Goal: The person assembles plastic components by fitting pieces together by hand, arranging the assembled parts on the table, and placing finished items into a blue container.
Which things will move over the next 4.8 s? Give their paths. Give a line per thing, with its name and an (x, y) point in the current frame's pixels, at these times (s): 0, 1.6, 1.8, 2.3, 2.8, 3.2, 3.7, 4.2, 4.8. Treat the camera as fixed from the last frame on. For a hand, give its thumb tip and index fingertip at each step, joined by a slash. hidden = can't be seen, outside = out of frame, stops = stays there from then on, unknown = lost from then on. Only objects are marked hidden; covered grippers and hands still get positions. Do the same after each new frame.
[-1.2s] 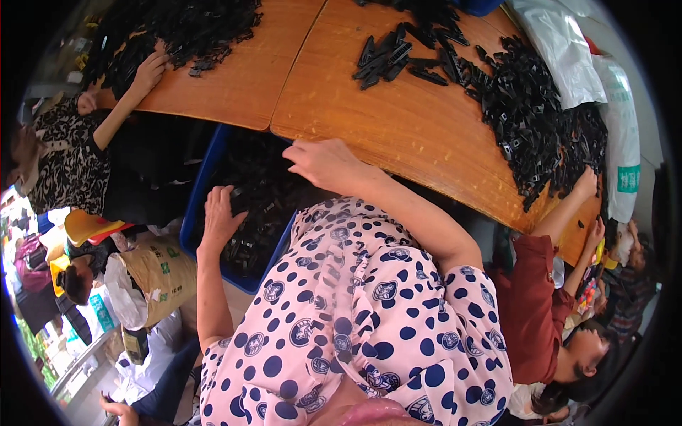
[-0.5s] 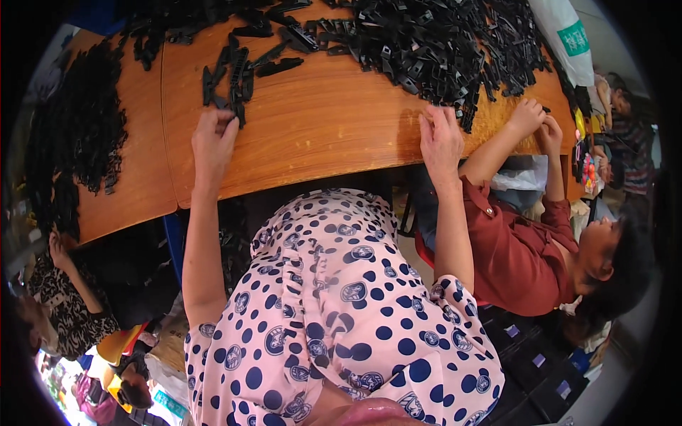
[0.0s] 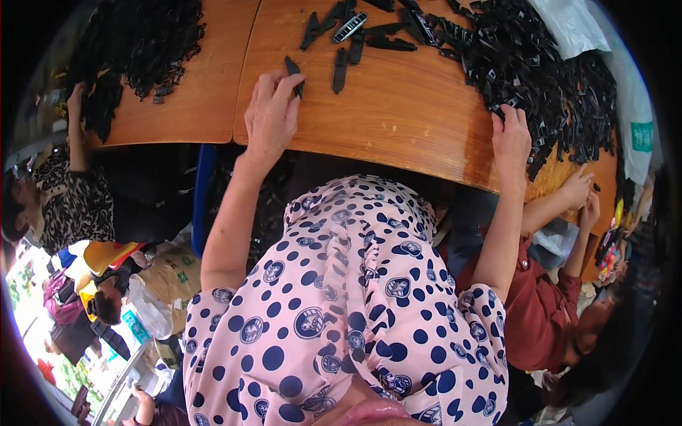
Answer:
long black plastic latch body: (294, 77) (354, 117) (355, 119) (356, 115) (367, 120) stops
long black plastic latch body: (340, 69) (340, 69) (340, 69) (340, 69) (342, 70) (378, 89) (383, 94) (389, 96) (393, 108)
small black plastic clip: (499, 113) (395, 114) (377, 120) (368, 115) (379, 118) stops
small black plastic clip: hidden (486, 113) (486, 113) (486, 113) (482, 115) (437, 105) (441, 104) (402, 99) (405, 110)
left hand: (288, 100)/(294, 78) (344, 125)/(344, 110) (344, 128)/(342, 114) (350, 126)/(345, 112) (338, 81)/(326, 71) (361, 93)/(362, 83) (368, 100)/(369, 84) (377, 104)/(376, 94) (354, 63)/(366, 48)
right hand: (496, 113)/(503, 106) (402, 124)/(407, 112) (391, 132)/(393, 119) (383, 127)/(386, 115) (477, 119)/(483, 110) (436, 109)/(438, 100) (438, 111)/(444, 99) (413, 113)/(420, 104) (482, 85)/(493, 79)

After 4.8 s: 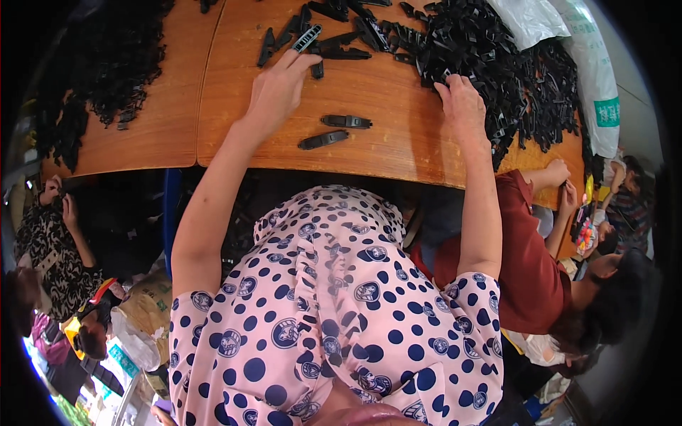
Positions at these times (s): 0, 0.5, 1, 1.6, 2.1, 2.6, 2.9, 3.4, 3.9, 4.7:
long black plastic latch body: (317, 62) (327, 83) (328, 89) (342, 97) (347, 98) (347, 98) (349, 98) (357, 103) (346, 98) (342, 101)
long black plastic latch body: (346, 53) (346, 53) (346, 53) (346, 53) (346, 53) (346, 53) (346, 53) (346, 53) (346, 53) (373, 78)
small black plastic clip: hidden (421, 78) (380, 103) (381, 107) (381, 107) (390, 102) (384, 97) (372, 104) (358, 100) (354, 100)
left hand: (305, 80)/(315, 64) (324, 90)/(324, 76) (311, 100)/(310, 86) (325, 103)/(323, 91) (328, 104)/(327, 92) (328, 105)/(327, 93) (328, 103)/(328, 91) (332, 104)/(334, 94) (327, 98)/(327, 82) (343, 67)/(357, 59)
right hand: (435, 85)/(445, 77) (416, 86)/(425, 76) (403, 110)/(392, 87) (398, 104)/(387, 90) (387, 115)/(384, 97) (394, 106)/(404, 98) (379, 110)/(385, 91) (379, 108)/(386, 97) (369, 90)/(387, 82) (383, 99)/(388, 86)

